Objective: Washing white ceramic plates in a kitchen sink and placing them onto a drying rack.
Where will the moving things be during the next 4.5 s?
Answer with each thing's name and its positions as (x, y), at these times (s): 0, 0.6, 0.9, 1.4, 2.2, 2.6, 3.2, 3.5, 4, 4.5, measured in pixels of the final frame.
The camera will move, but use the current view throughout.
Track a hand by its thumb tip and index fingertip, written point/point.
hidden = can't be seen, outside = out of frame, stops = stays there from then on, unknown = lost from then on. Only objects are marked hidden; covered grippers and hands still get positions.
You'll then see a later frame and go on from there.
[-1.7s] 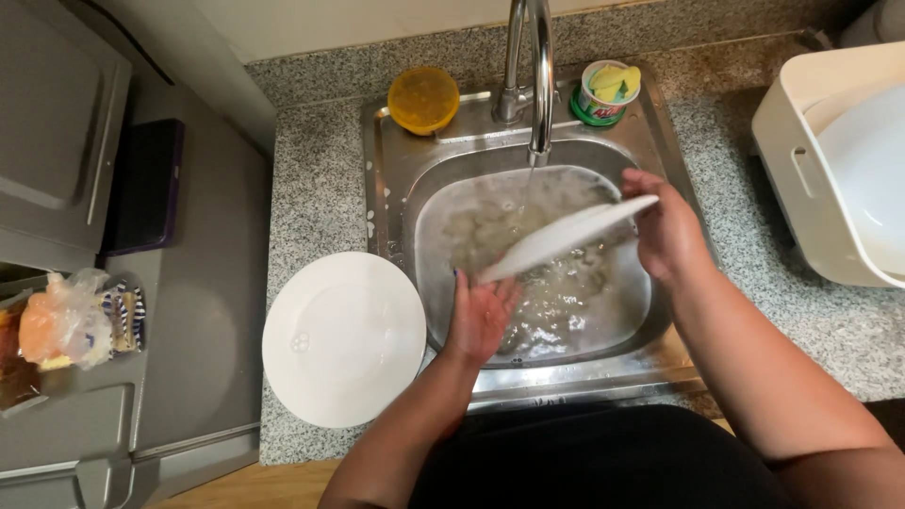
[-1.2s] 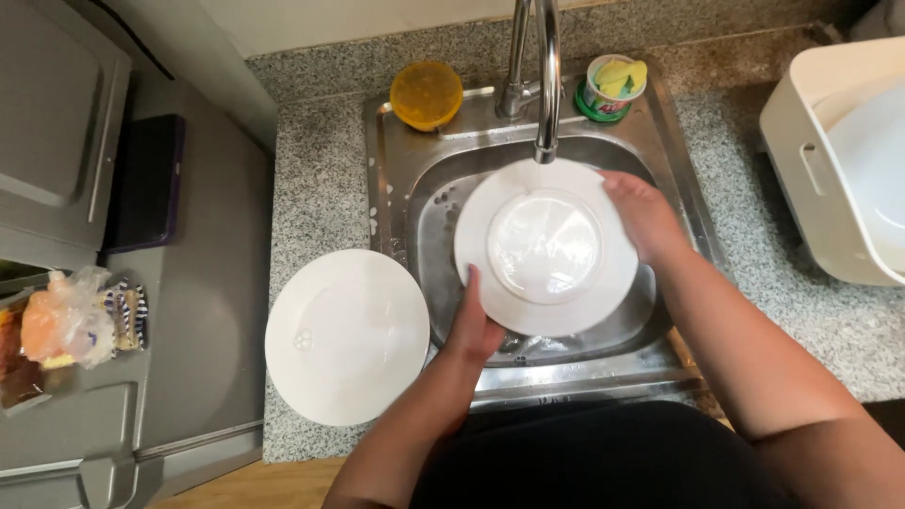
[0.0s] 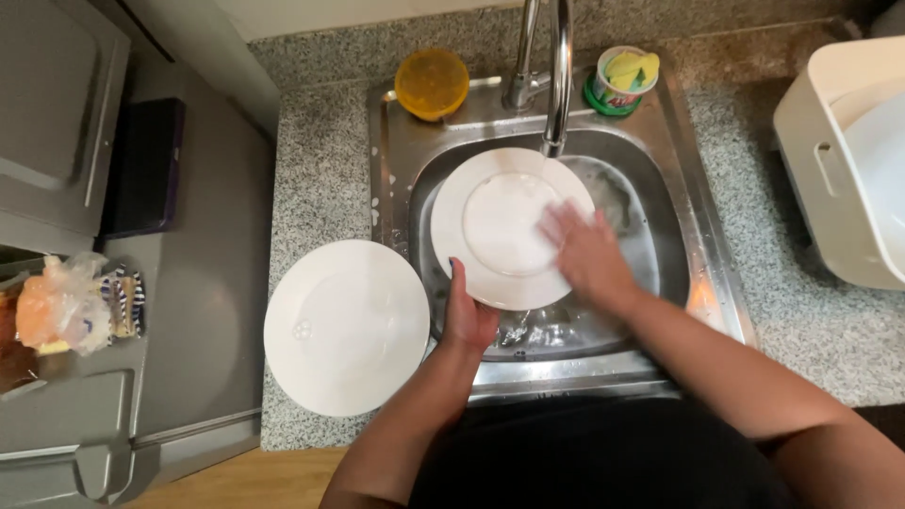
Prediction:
white ceramic plate: (512, 228) (530, 240) (540, 236) (566, 214) (546, 248) (539, 247) (557, 227) (583, 197) outside (881, 144)
left hand: (450, 261)/(483, 249) (464, 264)/(494, 254) (463, 267)/(504, 251) (471, 264)/(481, 249) (487, 272)/(484, 252) (477, 268)/(479, 251) (505, 276)/(506, 266) (533, 257)/(527, 235) outside outside
right hand: (551, 261)/(540, 222) (490, 312)/(477, 261) (579, 281)/(534, 258) (628, 213)/(628, 196) (535, 282)/(529, 234) (558, 203)/(561, 167) (636, 209)/(645, 195) (723, 203)/(739, 188) outside outside

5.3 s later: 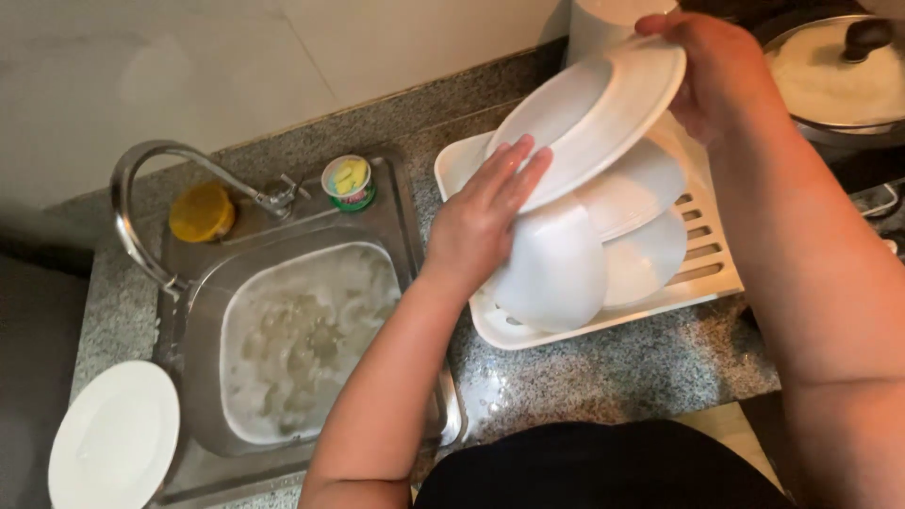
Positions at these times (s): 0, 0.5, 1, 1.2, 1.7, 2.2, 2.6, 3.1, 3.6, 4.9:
white ceramic plate: (587, 122) (553, 146) (546, 155) (547, 152) (557, 141) (560, 149) stops
white ceramic plate: (115, 441) (115, 441) (115, 441) (115, 441) (115, 441) (115, 441) (115, 441) (124, 437) (236, 365) (289, 309)
left hand: (501, 203)/(550, 157) (473, 189)/(504, 145) (463, 203)/(497, 156) (463, 204)/(497, 155) (476, 210)/(501, 154) (392, 276)/(374, 219) (228, 364)/(210, 324) (122, 424)/(90, 412) (199, 366)/(195, 348) (268, 339)/(280, 316)
right hand: (664, 32)/(647, 26) (644, 94)/(617, 102) (626, 98)/(599, 112) (624, 89)/(601, 105) (577, 153)/(571, 119) (384, 285)/(375, 224) (216, 370)/(217, 327) (206, 388)/(215, 375) (302, 307)/(303, 303) (358, 263)/(359, 251)

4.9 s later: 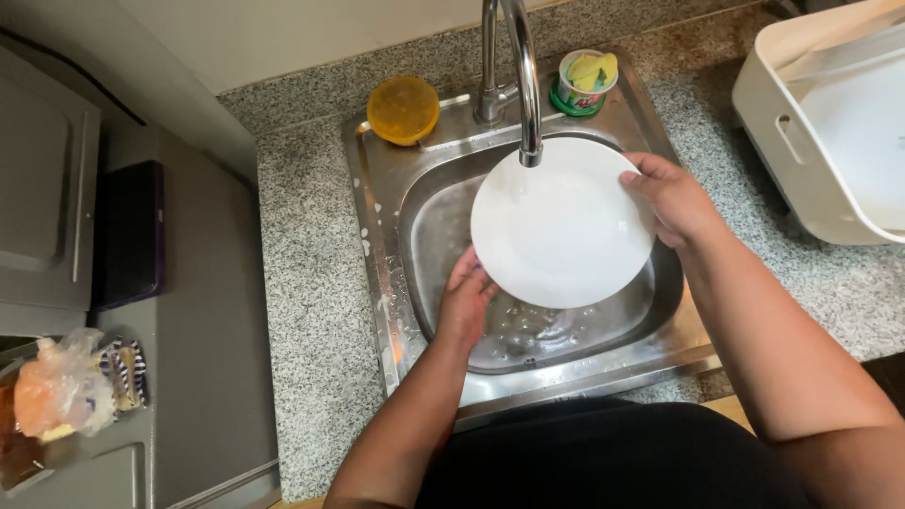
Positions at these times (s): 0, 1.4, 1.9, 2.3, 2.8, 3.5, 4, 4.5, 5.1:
white ceramic plate: (563, 222) (533, 249) (545, 260) (549, 261) (516, 233) (517, 237) (531, 235) (524, 224) (513, 246)
left hand: (482, 265)/(481, 242) (472, 270)/(500, 263) (478, 271)/(506, 265) (482, 270)/(509, 266) (472, 266)/(492, 257) (456, 265)/(480, 253) (462, 261)/(484, 259) (439, 260)/(467, 245) (433, 263)/(460, 248)
right hand: (624, 175)/(613, 163) (516, 258)/(501, 213) (529, 232)/(531, 191) (516, 240)/(520, 200) (502, 290)/(492, 243) (497, 306)/(480, 260) (591, 202)/(592, 171) (594, 202)/(591, 178) (580, 234)/(565, 216)

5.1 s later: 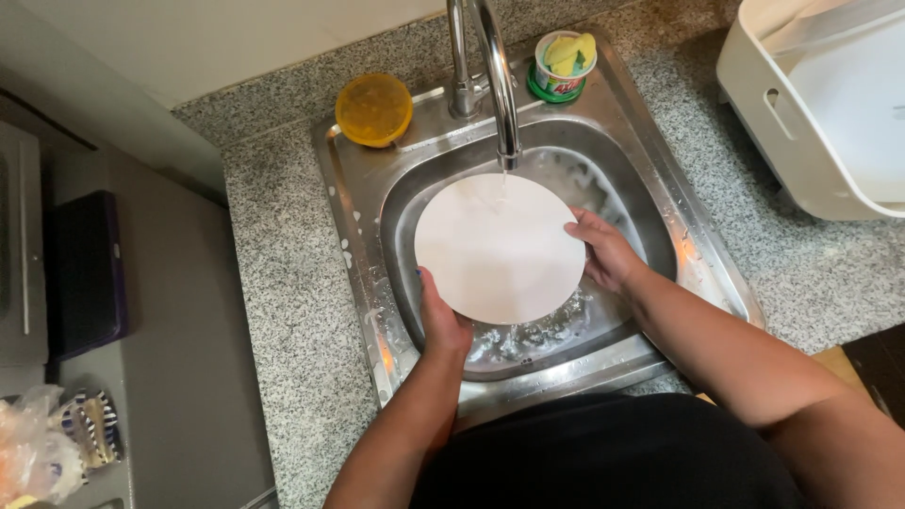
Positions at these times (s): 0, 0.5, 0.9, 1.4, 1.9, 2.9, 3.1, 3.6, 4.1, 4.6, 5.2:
white ceramic plate: (499, 247) (504, 221) (537, 216) (552, 253) (558, 212) (529, 251) (520, 249) (522, 251) (509, 240) (489, 232) (521, 215)
left hand: (419, 270)/(446, 250) (418, 270)/(443, 251) (452, 260)/(495, 251) (464, 273)/(479, 245) (477, 269)/(480, 234) (504, 297)/(510, 271) (509, 300)/(514, 278) (515, 304)/(519, 281) (513, 302)/(514, 279) (493, 286)/(488, 260) (460, 258)/(473, 245)
right hand: (567, 228)/(551, 209) (579, 207)/(563, 197) (637, 161)/(603, 165) (613, 174)/(601, 155) (635, 160)/(617, 150) (523, 179)/(520, 173) (484, 260)/(464, 240) (497, 218)/(477, 188) (514, 210)/(519, 171) (515, 239)/(523, 199) (598, 173)/(585, 169)

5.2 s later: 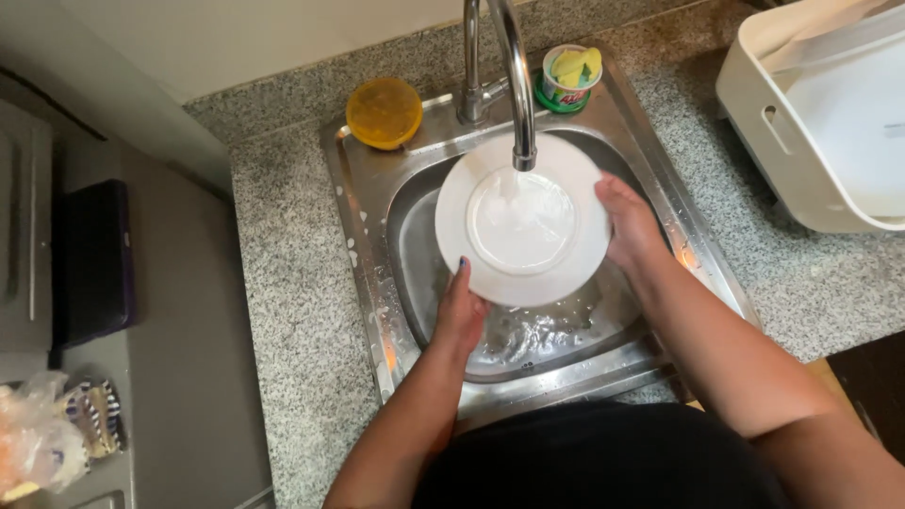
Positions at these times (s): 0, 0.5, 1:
white ceramic plate: (523, 219) (517, 201) (544, 222)
left hand: (463, 259)/(475, 248) (465, 259)/(493, 247) (469, 262)/(505, 259)
right hand: (599, 180)/(587, 177) (594, 159)/(581, 149) (610, 169)/(603, 165)

